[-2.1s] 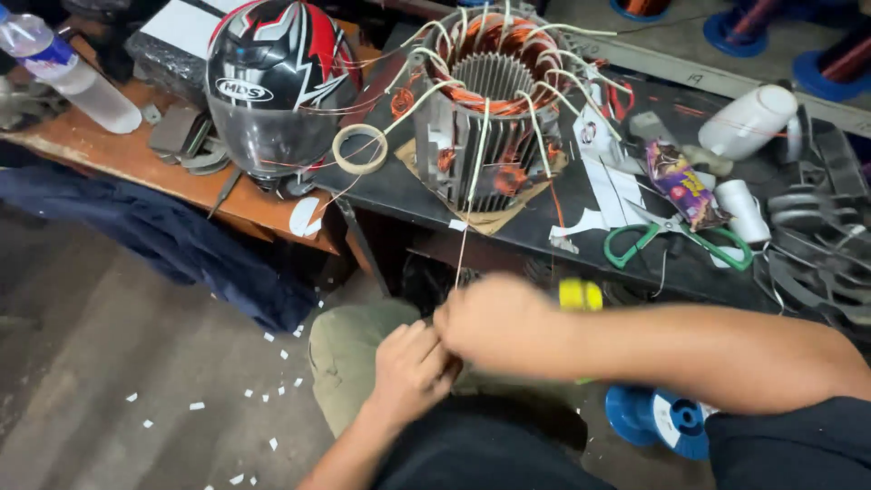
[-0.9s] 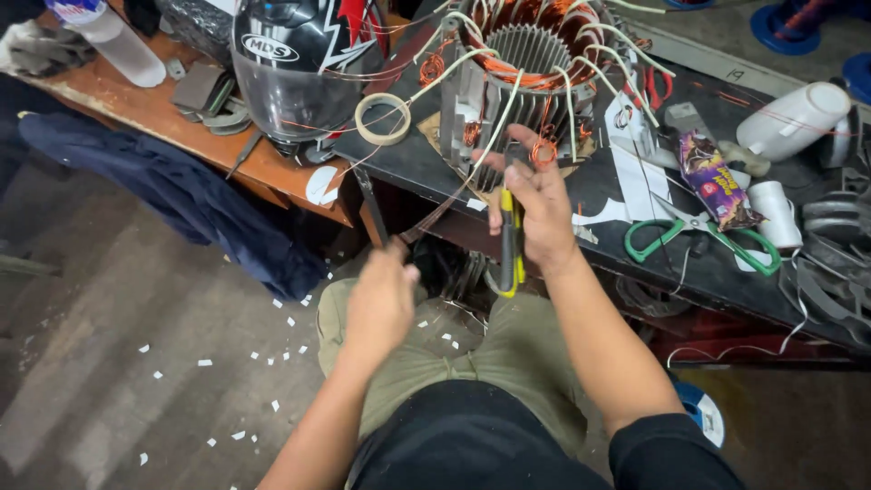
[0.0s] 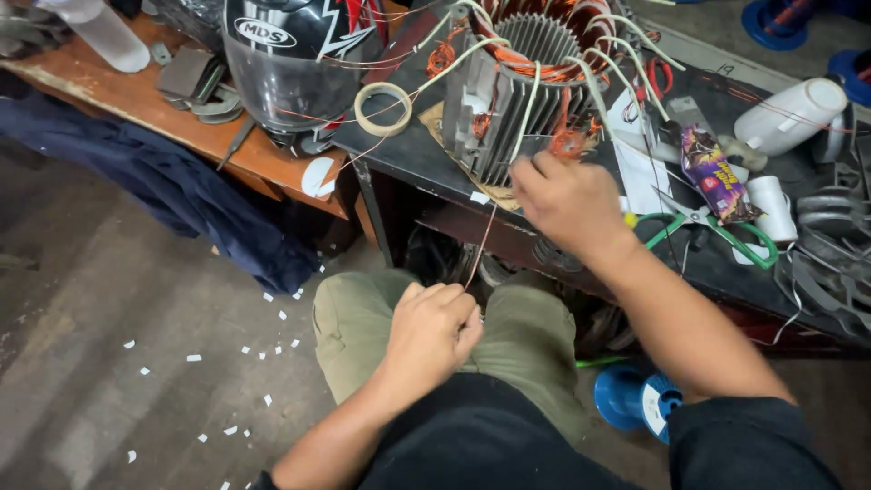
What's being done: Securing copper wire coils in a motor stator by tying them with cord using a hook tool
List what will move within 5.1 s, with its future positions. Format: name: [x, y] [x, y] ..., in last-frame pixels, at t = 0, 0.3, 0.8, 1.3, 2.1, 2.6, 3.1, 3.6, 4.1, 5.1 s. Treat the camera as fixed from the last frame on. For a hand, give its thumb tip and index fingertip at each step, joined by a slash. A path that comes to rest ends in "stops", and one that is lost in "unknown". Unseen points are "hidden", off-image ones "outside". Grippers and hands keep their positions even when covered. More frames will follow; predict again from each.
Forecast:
yellow and black utility knife: [626, 219] [622, 215] [633, 245] [604, 302] [527, 361] [534, 366] stops
copper lead wire with white sleeve: [490, 225] [479, 223] [486, 219] [490, 215] [462, 194] [518, 127] outside hidden hidden hidden
left hand: [475, 312]/[463, 330] [463, 312]/[450, 334] [468, 313]/[456, 331] [468, 315]/[454, 334] [447, 184]/[444, 132] [532, 124]/[540, 100] [626, 6]/outside [621, 16]/[591, 29] [556, 26]/outside [510, 319]/[554, 299]
right hand: [521, 181]/[524, 169] [519, 184]/[526, 186] [505, 246]/[499, 245] [504, 301]/[488, 291] [494, 318]/[498, 331] [508, 321]/[505, 332] stops

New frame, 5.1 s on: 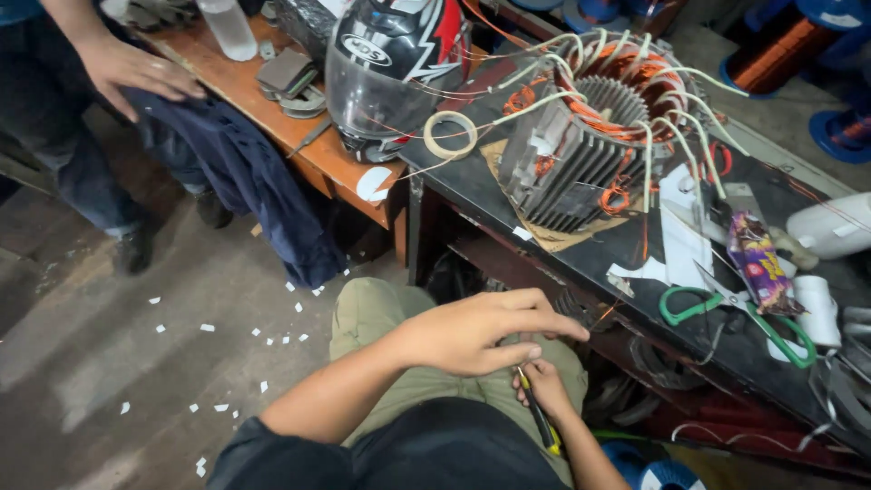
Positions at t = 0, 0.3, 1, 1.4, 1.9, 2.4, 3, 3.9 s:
yellow and black utility knife: [538, 412] [534, 409] [534, 410] [534, 414] [534, 410] [558, 384] [612, 327] hidden
copper lead wire with white sleeve: hidden [564, 201] [564, 185] [535, 246] [490, 137] [521, 241] [517, 248] [511, 252]
left hand: [537, 346]/[583, 335] [493, 236]/[519, 227] [454, 197]/[500, 132] [471, 336]/[471, 343] [385, 171]/[374, 128] [492, 319]/[470, 329] [486, 321]/[459, 345] [485, 334]/[455, 358]
right hand: [522, 360]/[517, 372] [519, 363]/[512, 371] [518, 362]/[510, 370] [519, 366]/[511, 374] [519, 362]/[510, 371] [539, 313]/[536, 294] [502, 324]/[504, 314] [536, 259]/[541, 264]

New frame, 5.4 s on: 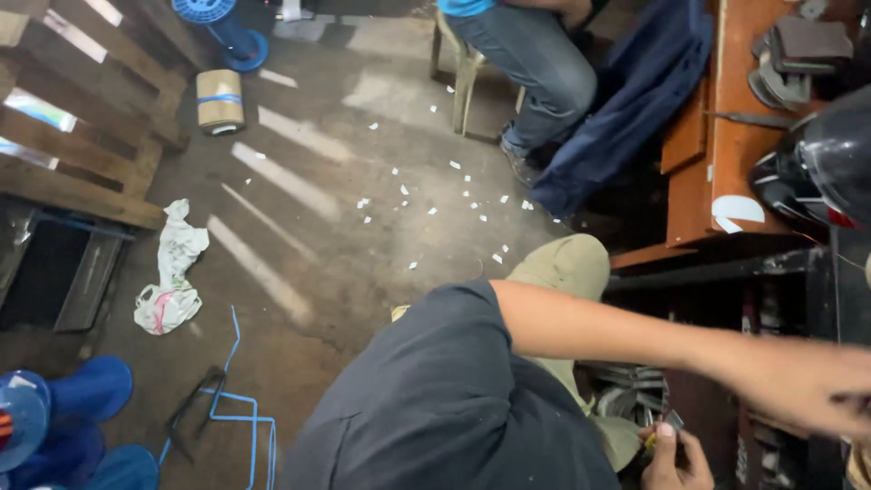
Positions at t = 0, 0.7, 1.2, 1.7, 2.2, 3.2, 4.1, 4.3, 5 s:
yellow and black utility knife: [659, 433] [653, 434] outside outside outside outside outside outside outside
left hand: outside outside outside outside [836, 425]/[852, 402] [864, 469]/[830, 450] [781, 401]/[779, 404] [811, 285]/[796, 299] outside
right hand: [668, 427]/[651, 427] [667, 433]/[655, 435] [717, 460]/[712, 464] outside outside outside [756, 470]/[746, 471] outside outside

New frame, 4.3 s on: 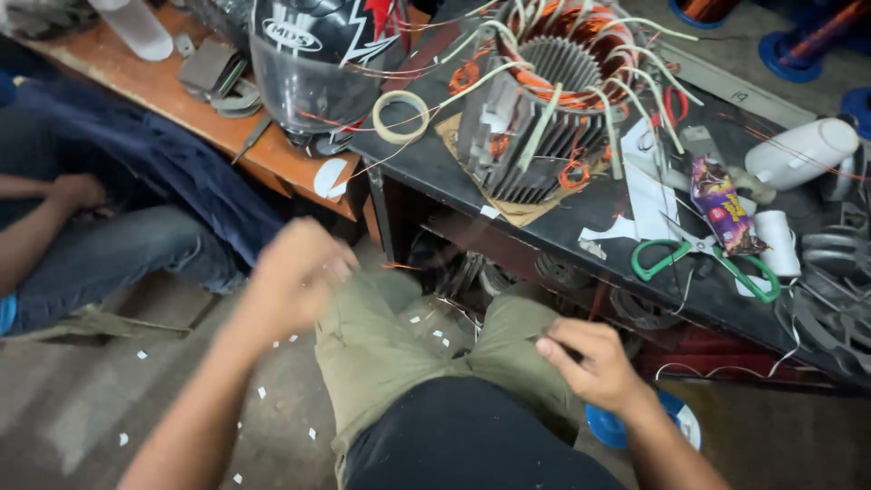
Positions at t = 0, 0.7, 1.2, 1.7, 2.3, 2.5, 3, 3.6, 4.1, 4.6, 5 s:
yellow and black utility knife: [565, 348] [585, 350] [532, 275] [563, 251] [635, 254] [629, 270] [598, 298] [604, 282] [508, 284] [512, 287] [594, 308]
copper lead wire with white sleeve: [497, 191] [485, 200] [501, 218] [490, 221] [479, 239] [481, 240] [480, 237] [471, 250] [473, 229] [467, 231] [496, 241]
left hand: [338, 260]/[349, 269] [474, 232]/[482, 231] [473, 265]/[469, 265] [427, 294]/[440, 274] [428, 313]/[435, 297] [432, 319]/[439, 304] [430, 326]/[436, 310] [429, 326]/[436, 310] [417, 323]/[430, 301] [386, 247]/[434, 250] [474, 332]/[476, 318]
right hand: [539, 344]/[546, 351] [562, 342]/[567, 349] [502, 227]/[495, 213] [533, 244]/[534, 233] [520, 219]/[521, 208] [517, 248]/[517, 242] [485, 286]/[492, 291] [511, 264]/[523, 274] [498, 237]/[499, 241] [500, 237]/[498, 238] [493, 307]/[484, 294]

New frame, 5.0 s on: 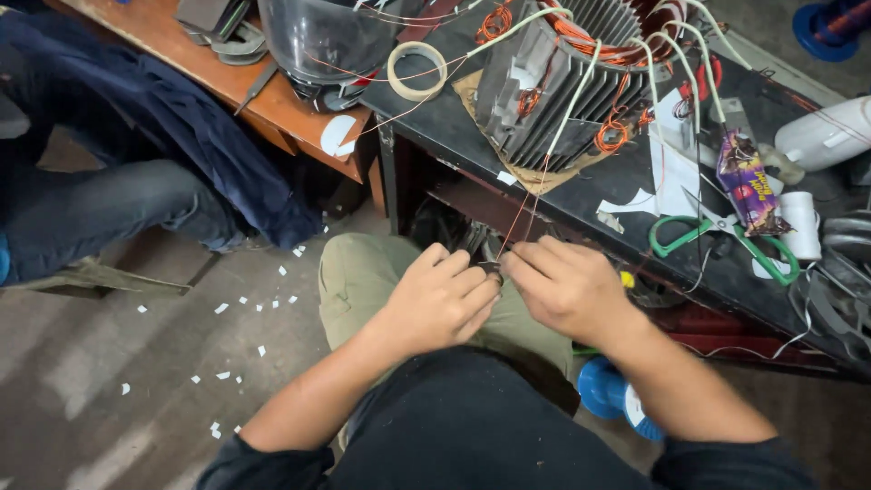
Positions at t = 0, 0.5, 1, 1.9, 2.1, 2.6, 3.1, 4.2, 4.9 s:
yellow and black utility knife: [623, 279] [654, 243] [683, 224] [631, 245] [652, 231] [648, 242] [545, 258] [688, 219] [660, 237]
copper lead wire with white sleeve: [525, 204] [509, 216] [516, 215] [508, 199] [509, 196] [513, 194] [509, 175] [535, 198] [532, 200]
left hand: [495, 297]/[498, 283] [491, 293]/[493, 283] [493, 293]/[474, 296] [486, 300]/[468, 314] [484, 302]/[464, 317] [480, 299]/[468, 314] [415, 241]/[405, 255] [498, 301]/[479, 323] [494, 304]/[468, 328]
right hand: [516, 273]/[506, 259] [528, 231]/[530, 226] [551, 177]/[555, 182] [510, 233]/[511, 229] [544, 186]/[548, 186] [545, 191]/[547, 195] [530, 198]/[528, 206] [564, 178]/[564, 178] [541, 226]/[534, 233]

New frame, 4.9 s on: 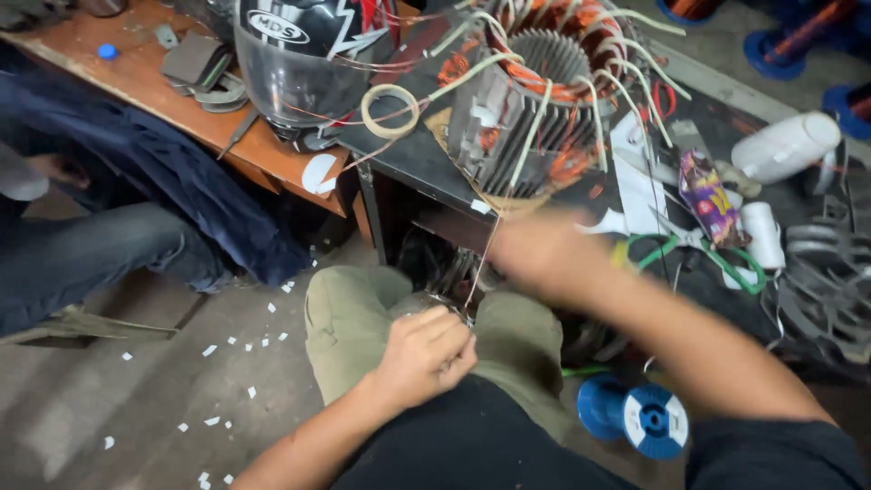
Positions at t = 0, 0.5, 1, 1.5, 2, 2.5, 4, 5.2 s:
yellow and black utility knife: [619, 255] [580, 283] [539, 261] [504, 247] [514, 271] [520, 274] [619, 241] [513, 307]
copper lead wire with white sleeve: [495, 227] [495, 222] [493, 215] [485, 207] [469, 220] [478, 205] [499, 218] [503, 213]
left hand: [467, 330]/[443, 356] [470, 332]/[447, 358] [466, 322]/[456, 337] [532, 310]/[532, 294] [405, 260]/[427, 242] [380, 260]/[402, 263] [492, 328]/[472, 334] [464, 351]/[445, 362]
right hand: [508, 251]/[502, 258] [476, 303]/[477, 299] [511, 207]/[510, 215] [500, 218]/[499, 224] [503, 218]/[500, 226] [504, 221]/[502, 228] [492, 262]/[494, 257] [514, 310]/[522, 306]

